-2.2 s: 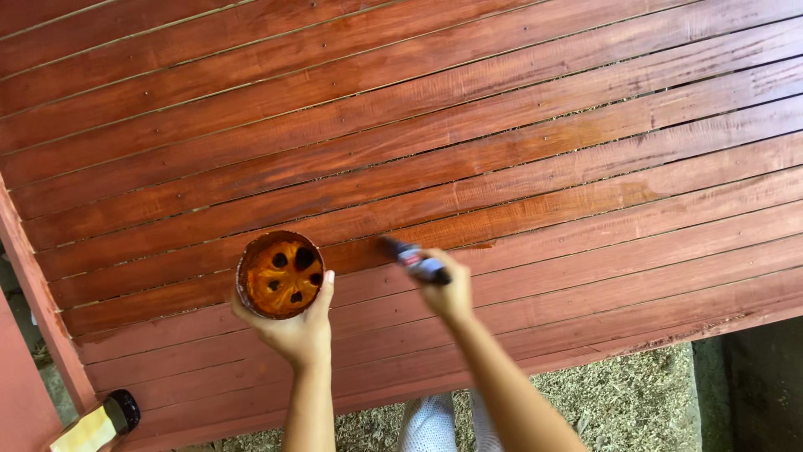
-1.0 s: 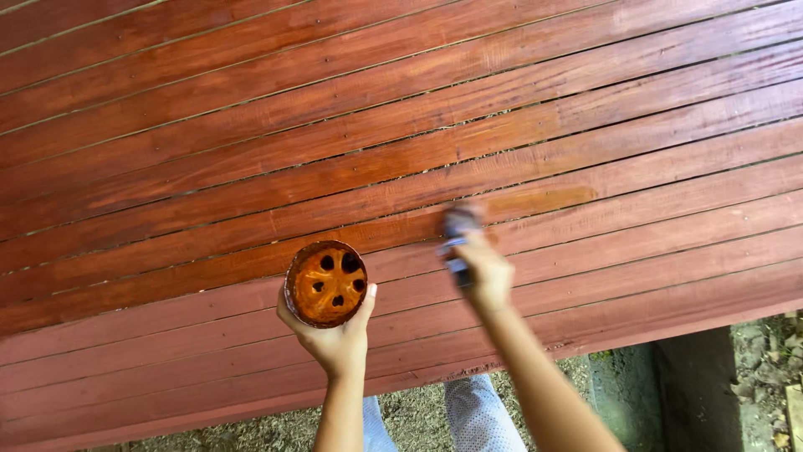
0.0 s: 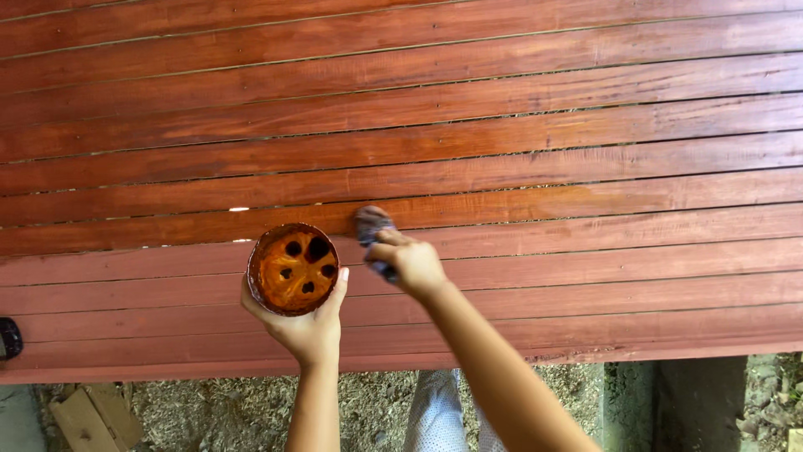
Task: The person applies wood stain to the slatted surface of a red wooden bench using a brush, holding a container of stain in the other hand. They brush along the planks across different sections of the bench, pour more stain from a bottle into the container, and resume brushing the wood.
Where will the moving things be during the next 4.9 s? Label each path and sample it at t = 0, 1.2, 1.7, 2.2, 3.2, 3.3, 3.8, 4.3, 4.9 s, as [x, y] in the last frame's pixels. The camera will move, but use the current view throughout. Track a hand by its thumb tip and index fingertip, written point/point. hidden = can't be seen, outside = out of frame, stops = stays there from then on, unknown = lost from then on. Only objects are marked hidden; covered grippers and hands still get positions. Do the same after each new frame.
round plastic stain cup: [294, 269] [525, 247] [549, 241] [591, 229] [679, 224] [687, 226] [700, 230] [723, 246] [674, 205]
paintbrush with cloth-wrapped handle: [378, 242] [668, 234] [633, 207] [680, 205] [679, 221] [705, 219] outside [778, 238] outside
left hand: [340, 273]/[255, 272] [565, 251]/[491, 243] [589, 242]/[517, 240] [629, 234]/[558, 226] [714, 236]/[649, 215] [721, 241]/[658, 215] [708, 256]/[676, 207] [724, 257]/[719, 211] [673, 234]/[659, 175]
right hand: [377, 263]/[370, 255] [658, 241]/[660, 229] [633, 228]/[629, 223] [670, 213]/[669, 204] [673, 231]/[675, 220] [699, 227]/[702, 215] outside [763, 245]/[779, 225] outside

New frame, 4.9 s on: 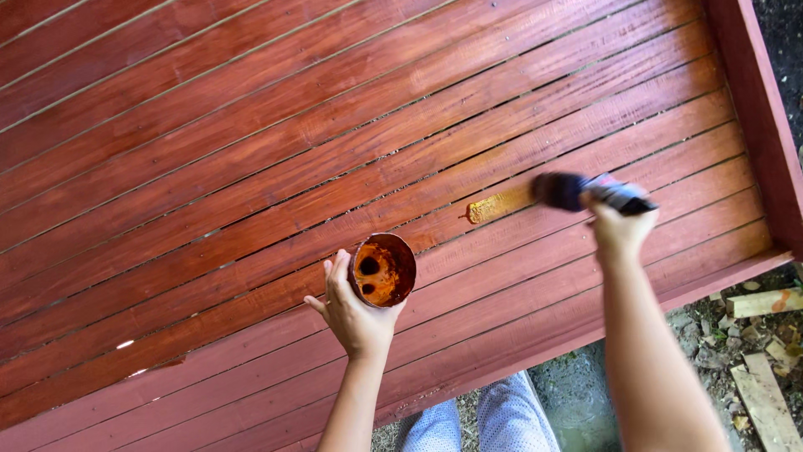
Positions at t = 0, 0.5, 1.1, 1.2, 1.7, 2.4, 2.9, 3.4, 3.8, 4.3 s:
round plastic stain cup: [383, 270] [331, 266] [365, 260] [376, 256] [401, 232] [471, 208] [529, 181] [564, 178] [590, 180] [624, 181]
paintbrush with cloth-wrapped handle: [590, 193] [434, 244] [586, 181] [524, 194] [596, 179] [753, 126] [676, 158] [633, 195] [637, 198] [655, 201]
left hand: [405, 290]/[342, 256] [372, 272]/[292, 263] [406, 264]/[330, 261] [415, 259]/[339, 256] [440, 235]/[367, 229] [507, 219]/[436, 198] [561, 205]/[502, 161] [594, 203]/[539, 154] [617, 209]/[564, 153] [644, 215]/[600, 152]
right hand: [581, 189]/[601, 186] [430, 247]/[435, 238] [579, 180]/[592, 169] [520, 194]/[528, 189] [583, 177]/[598, 167] [743, 121]/[755, 120] [674, 181]/[668, 167] [630, 221]/[632, 211] [633, 219]/[635, 212] [649, 217]/[643, 201]

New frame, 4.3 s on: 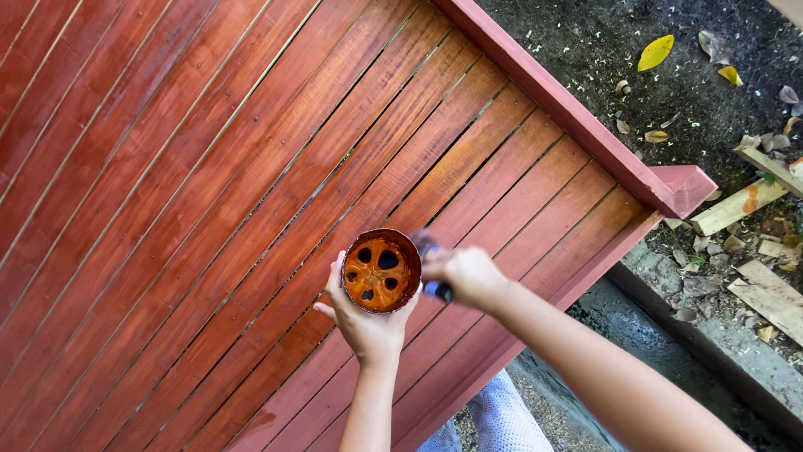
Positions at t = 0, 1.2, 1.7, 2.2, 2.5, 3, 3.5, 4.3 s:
round plastic stain cup: [380, 270] [402, 249] [417, 239] [451, 240] [432, 216] [414, 232] [394, 248] [354, 254]
paintbrush with cloth-wrapped handle: [430, 264] [486, 154] [523, 205] [472, 230] [540, 150] [487, 151] [522, 137] [470, 190]
left hand: [419, 286]/[340, 261] [437, 269]/[362, 233] [441, 265]/[377, 218] [463, 252]/[433, 209] [456, 244]/[397, 197] [443, 255]/[371, 216] [429, 265]/[352, 235] [397, 262]/[315, 252]
right hand: [433, 278]/[414, 273] [486, 168]/[472, 161] [506, 219]/[516, 203] [463, 245]/[461, 219] [520, 156]/[536, 142] [481, 161]/[467, 158] [514, 139]/[506, 126] [466, 187]/[469, 194]

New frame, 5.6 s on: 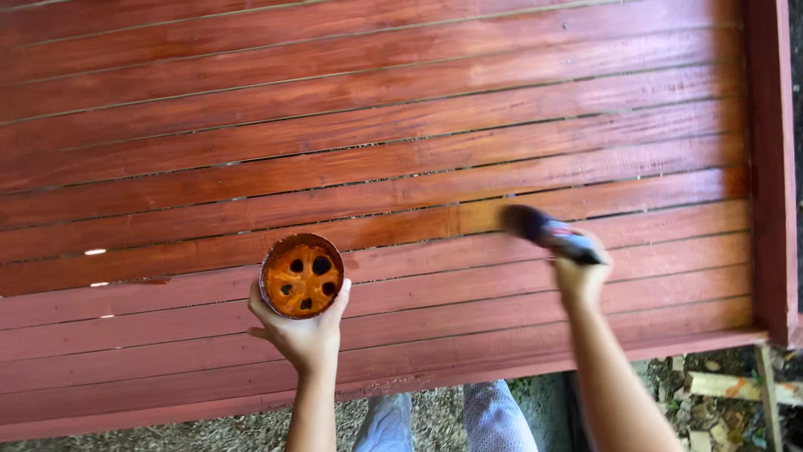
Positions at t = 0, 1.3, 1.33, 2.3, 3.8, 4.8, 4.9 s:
round plastic stain cup: [301, 276] [140, 398] [147, 392] [247, 297] [3, 379] stops
paintbrush with cloth-wrapped handle: [550, 234] [224, 246] [252, 240] [459, 211] [70, 237] [52, 255] [108, 249]
left hand: [344, 282]/[260, 278] [184, 381]/[95, 418] [191, 377]/[105, 412] [285, 289]/[214, 307] [35, 364]/outside [41, 356]/outside [40, 356]/outside
right hand: [556, 240]/[566, 227] [212, 248]/[230, 225] [240, 243]/[256, 224] [451, 208]/[459, 204] [74, 243]/[67, 226] [60, 265]/[44, 255] [115, 255]/[105, 248]

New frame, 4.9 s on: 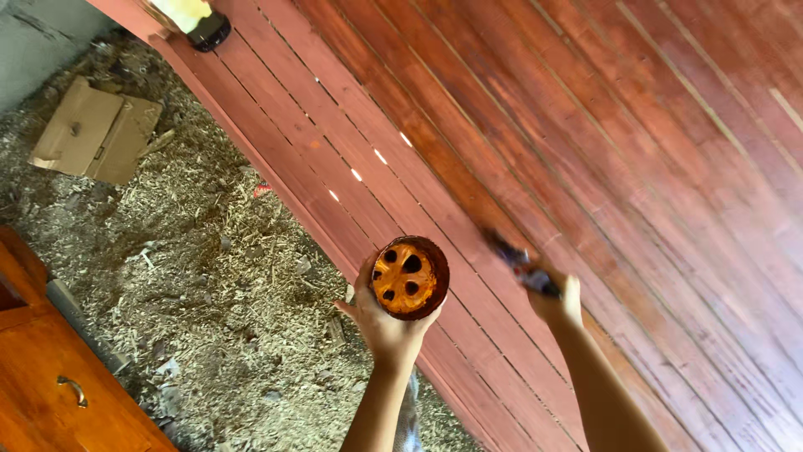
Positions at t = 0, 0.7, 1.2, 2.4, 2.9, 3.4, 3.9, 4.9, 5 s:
round plastic stain cup: [409, 277] outside outside outside [145, 393] [120, 136] [294, 82] outside outside
paintbrush with cloth-wrapped handle: [519, 262] [719, 426] outside outside [218, 438] [169, 117] [264, 93] [227, 22] [218, 32]
left hand: [441, 294]/[370, 259] outside/[496, 437] outside outside [215, 448]/[92, 322] [215, 206]/outside [321, 128]/outside outside [199, 26]/outside
right hand: [517, 270]/[520, 260] [706, 444]/[721, 419] outside outside outside/[281, 393] [148, 163]/[195, 97] [254, 122]/[253, 41] [208, 27]/outside [191, 36]/[223, 6]

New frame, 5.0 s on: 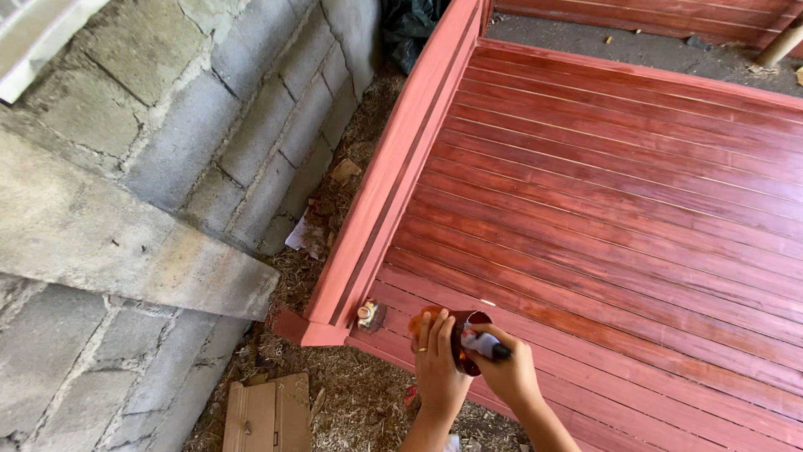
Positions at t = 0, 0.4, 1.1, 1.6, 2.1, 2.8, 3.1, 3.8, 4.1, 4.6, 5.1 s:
round plastic stain cup: [459, 340] [423, 337] [405, 353] [401, 362] [406, 359] [412, 354] [405, 355] [413, 353] [412, 351] [430, 349] [434, 349]
paintbrush with cloth-wrapped handle: [482, 344] [498, 319] [409, 283] [403, 287] [402, 288] [407, 278] [516, 327] [528, 351] [487, 326] [547, 358] [510, 338]
left hand: [471, 346]/[447, 317] [438, 347]/[401, 318] [424, 363]/[382, 342] [421, 370]/[377, 354] [424, 367]/[381, 349] [431, 361]/[388, 346] [425, 362]/[382, 345] [434, 362]/[391, 343] [433, 361]/[392, 342] [450, 362]/[411, 336] [453, 364]/[417, 336]
right hand: [470, 353]/[474, 329] [502, 321]/[508, 314] [406, 277]/[413, 275] [401, 288]/[410, 283] [397, 284]/[405, 281] [404, 273]/[421, 266] [510, 321]/[524, 317] [524, 352]/[536, 350] [487, 329]/[500, 325] [545, 361]/[562, 359] [509, 337]/[518, 339]

